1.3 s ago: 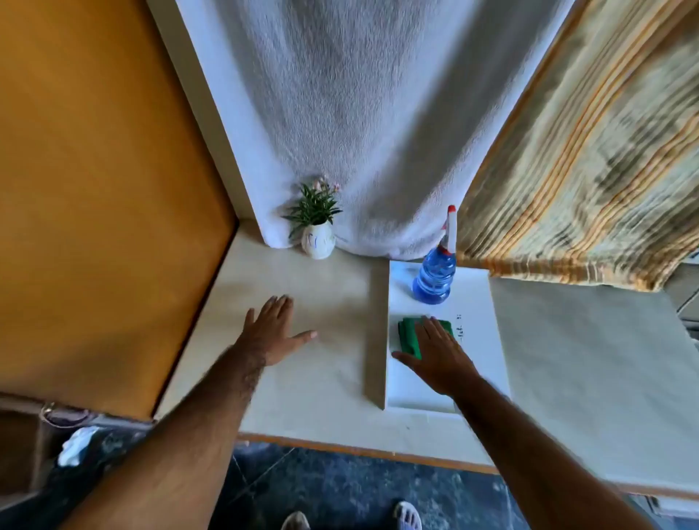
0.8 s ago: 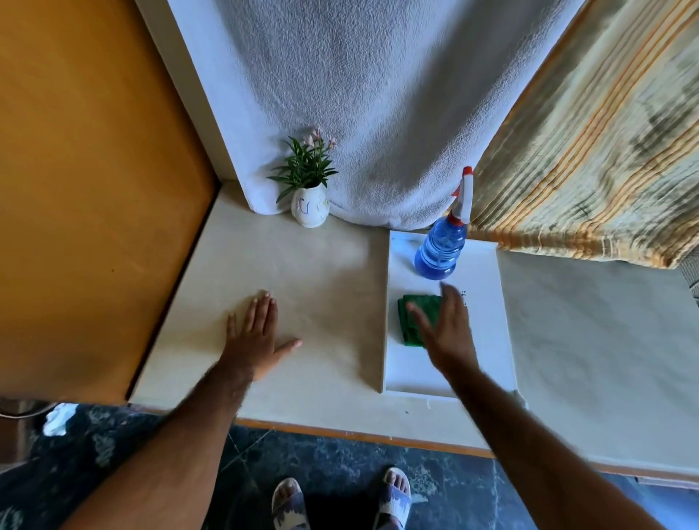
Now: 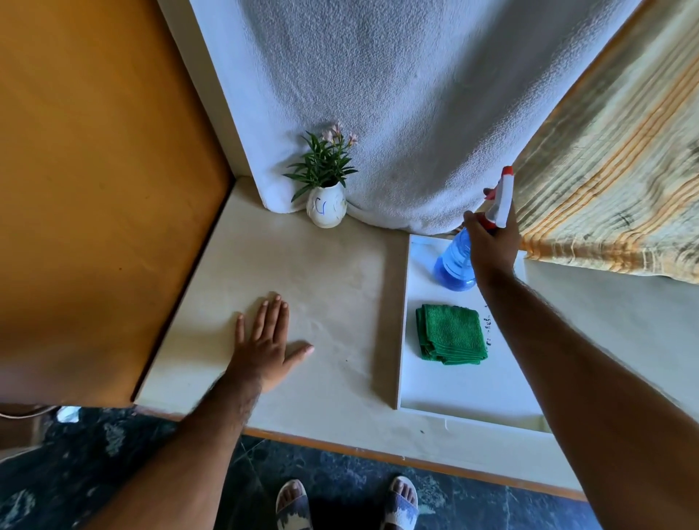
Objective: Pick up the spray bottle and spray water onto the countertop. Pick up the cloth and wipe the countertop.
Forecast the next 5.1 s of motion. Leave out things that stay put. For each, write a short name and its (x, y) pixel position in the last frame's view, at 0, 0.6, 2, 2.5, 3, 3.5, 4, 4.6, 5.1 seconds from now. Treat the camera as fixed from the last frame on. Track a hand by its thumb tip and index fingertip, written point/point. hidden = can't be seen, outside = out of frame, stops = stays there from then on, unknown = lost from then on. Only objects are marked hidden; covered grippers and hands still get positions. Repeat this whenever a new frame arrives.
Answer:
blue spray bottle: (467, 249) (356, 293) (386, 237) (459, 244) (458, 255) (466, 251) stops
folded green cloth: (451, 333) (451, 333) (451, 333) (451, 333) (451, 333) (451, 333) (441, 328) (294, 225) (293, 218)
right hand: (469, 215)/(484, 195) (332, 254)/(336, 245) (382, 182)/(388, 178) (462, 192)/(472, 191) (452, 214)/(474, 205) (428, 364)/(447, 317) (461, 354)/(445, 317) (322, 243)/(304, 229) (323, 232)/(309, 228)

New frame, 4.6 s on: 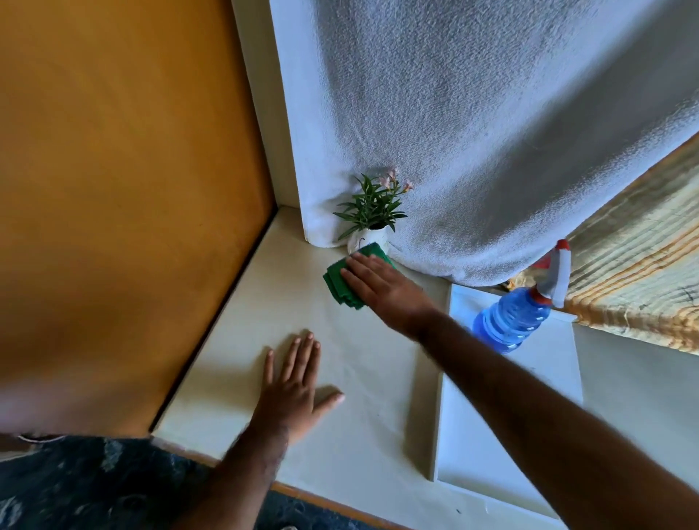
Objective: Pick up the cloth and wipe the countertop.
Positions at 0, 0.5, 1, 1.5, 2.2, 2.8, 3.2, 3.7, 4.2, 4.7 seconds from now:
folded green cloth: (356, 274) (351, 264) (358, 260) (357, 265) (346, 260) (344, 265) (349, 273) (366, 272) (365, 281) (345, 285)
right hand: (370, 287)/(352, 270) (369, 274)/(353, 267) (369, 270)/(351, 260) (375, 275)/(353, 267) (365, 267)/(341, 259) (376, 274)/(341, 261) (378, 283)/(344, 268) (392, 284)/(363, 269) (388, 293)/(362, 271) (367, 285)/(347, 281)

